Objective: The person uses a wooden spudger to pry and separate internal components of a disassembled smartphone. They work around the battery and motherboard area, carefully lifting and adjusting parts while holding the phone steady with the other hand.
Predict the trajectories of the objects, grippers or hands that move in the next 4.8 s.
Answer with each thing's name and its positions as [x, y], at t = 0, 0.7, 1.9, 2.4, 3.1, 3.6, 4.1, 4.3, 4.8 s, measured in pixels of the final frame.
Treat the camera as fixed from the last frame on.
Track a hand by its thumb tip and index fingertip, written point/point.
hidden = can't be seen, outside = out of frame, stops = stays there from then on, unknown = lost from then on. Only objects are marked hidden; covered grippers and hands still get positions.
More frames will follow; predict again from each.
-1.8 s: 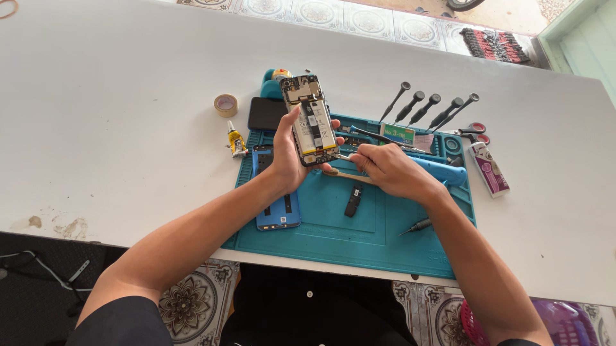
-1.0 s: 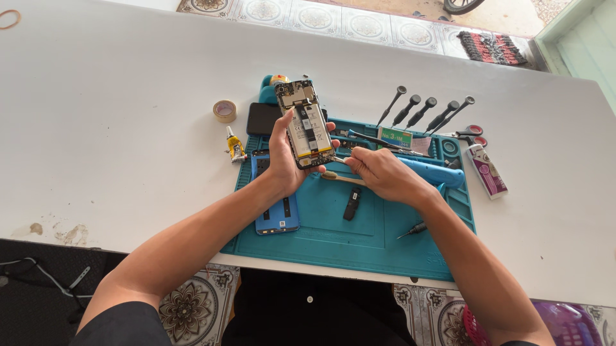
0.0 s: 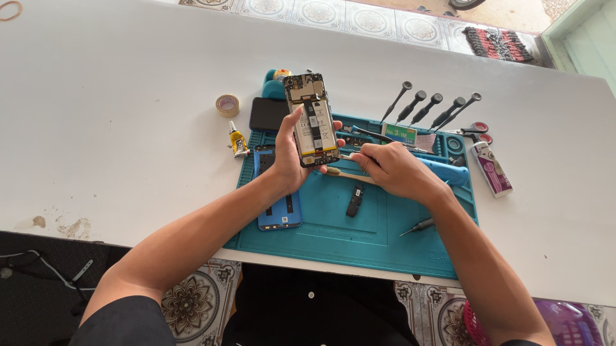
wooden toothbrush-like brush: [362, 178] [362, 178] [362, 178] [362, 178] [362, 178] [362, 178] [366, 173] [379, 136] [366, 150]
metal blade pry tool with dark handle: [356, 160] [359, 161] [355, 159] [355, 159] [361, 157] [380, 156] [377, 164] [389, 139] [392, 146]
left hand: [296, 109]/[330, 112] [299, 111]/[333, 114] [291, 106]/[327, 112] [298, 109]/[332, 111] [340, 149]/[338, 119] [338, 147]/[332, 120] [331, 141]/[331, 118] [326, 137]/[324, 112] [326, 135]/[323, 113]
right hand: [353, 157]/[368, 169] [353, 158]/[371, 170] [350, 156]/[363, 167] [350, 155]/[364, 168] [355, 151]/[370, 166] [367, 185]/[382, 171] [373, 177]/[376, 172] [381, 147]/[386, 155] [376, 154]/[392, 166]

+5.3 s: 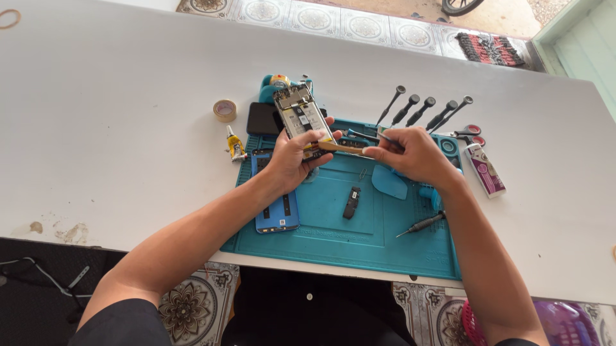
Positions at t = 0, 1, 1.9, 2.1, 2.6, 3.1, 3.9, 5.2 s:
opened smartphone with exposed battery: [303, 121] [312, 124] [312, 127] [312, 127] [314, 128] [319, 131] [331, 138] [335, 143]
wooden toothbrush-like brush: [358, 151] [369, 148] [358, 158] [353, 163] [351, 168] [372, 137] [362, 127] [361, 130]
metal blade pry tool with dark handle: [393, 142] [403, 136] [391, 144] [385, 147] [381, 154] [406, 130] [396, 127] [393, 129]
left hand: [323, 133]/[322, 117] [329, 145]/[323, 119] [308, 124]/[328, 123] [310, 123]/[331, 125] [308, 123]/[333, 127] [313, 126]/[341, 134] [341, 149]/[341, 140] [344, 154]/[346, 144]
right hand: [368, 153]/[391, 160] [379, 149]/[398, 157] [369, 158]/[391, 163] [366, 163]/[390, 167] [365, 164]/[390, 169] [386, 134]/[403, 144] [377, 126]/[395, 143] [376, 129]/[392, 146]

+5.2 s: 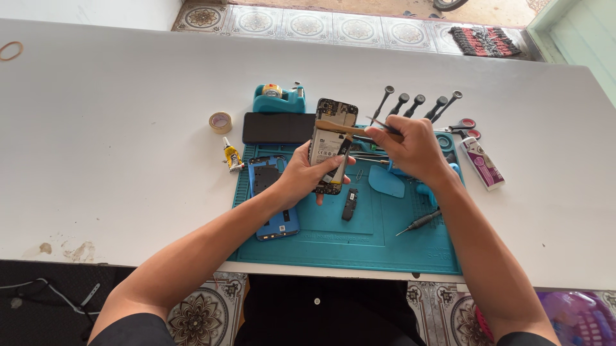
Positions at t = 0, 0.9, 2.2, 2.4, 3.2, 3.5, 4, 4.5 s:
opened smartphone with exposed battery: [332, 146] [334, 148] [319, 138] [317, 137] [325, 141] [335, 149] [336, 149] [330, 145]
wooden toothbrush-like brush: [356, 132] [372, 117] [373, 116] [372, 117] [374, 112] [368, 117] [359, 124] [377, 114]
metal blade pry tool with dark handle: [389, 128] [409, 117] [405, 117] [403, 118] [409, 111] [403, 115] [394, 126] [417, 112]
left hand: [341, 157]/[343, 146] [342, 159]/[344, 150] [330, 145]/[332, 136] [328, 143]/[329, 135] [336, 152]/[341, 141] [343, 165]/[348, 152] [343, 164]/[346, 153] [340, 157]/[349, 142]
right hand: [371, 129]/[389, 145] [386, 119]/[407, 138] [385, 118]/[400, 137] [384, 118]/[401, 138] [387, 114]/[409, 134] [382, 119]/[405, 139] [373, 127]/[394, 147] [393, 117]/[412, 135]

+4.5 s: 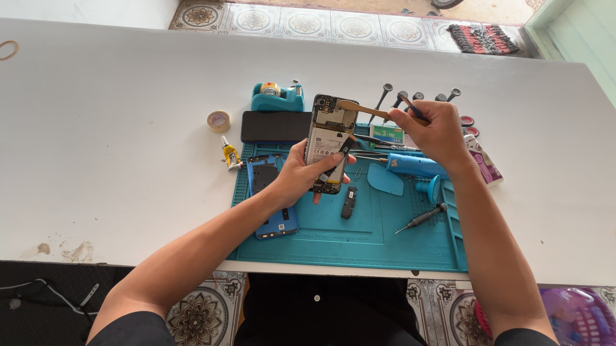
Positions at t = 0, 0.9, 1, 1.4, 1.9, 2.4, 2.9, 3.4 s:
wooden toothbrush-like brush: [375, 112] [362, 123] [358, 124] [353, 130] [375, 120] [355, 130] [358, 125] [380, 115]
metal blade pry tool with dark handle: [416, 110] [400, 119] [397, 122] [393, 127] [418, 113] [393, 122] [399, 118] [423, 107]
right hand: [392, 115]/[410, 133] [377, 124]/[399, 142] [374, 125]/[395, 143] [370, 131]/[392, 147] [392, 120]/[414, 136] [369, 130]/[393, 145] [374, 126]/[397, 141] [396, 115]/[414, 129]

